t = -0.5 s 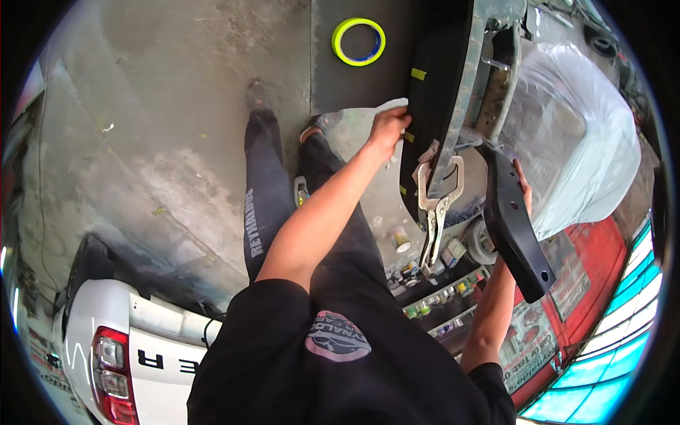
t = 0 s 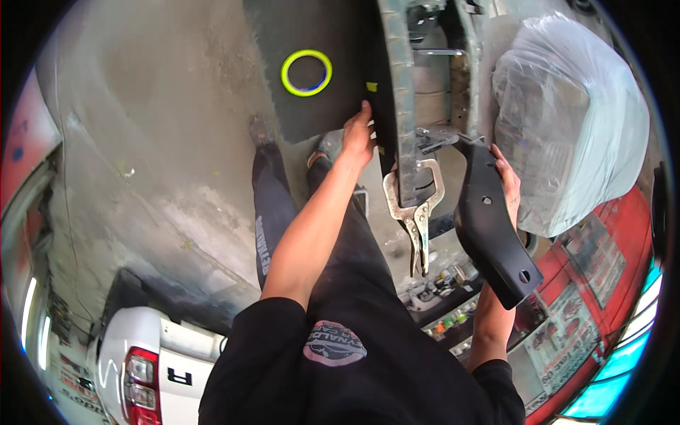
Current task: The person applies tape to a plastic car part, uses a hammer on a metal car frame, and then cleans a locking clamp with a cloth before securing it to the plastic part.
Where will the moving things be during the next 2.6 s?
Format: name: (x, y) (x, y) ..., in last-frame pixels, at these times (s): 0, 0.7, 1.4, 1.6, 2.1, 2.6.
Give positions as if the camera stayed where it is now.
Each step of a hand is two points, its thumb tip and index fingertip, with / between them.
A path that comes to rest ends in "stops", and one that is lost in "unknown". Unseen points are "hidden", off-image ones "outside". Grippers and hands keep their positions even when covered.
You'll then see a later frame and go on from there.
left hand: (366, 100)/(377, 104) (344, 102)/(359, 106) (345, 107)/(357, 113) (330, 130)/(331, 138) (140, 129)/(148, 123) (117, 107)/(124, 103)
right hand: (499, 165)/(493, 146) (464, 108)/(466, 97) (470, 107)/(469, 98) (534, 167)/(529, 150) unknown

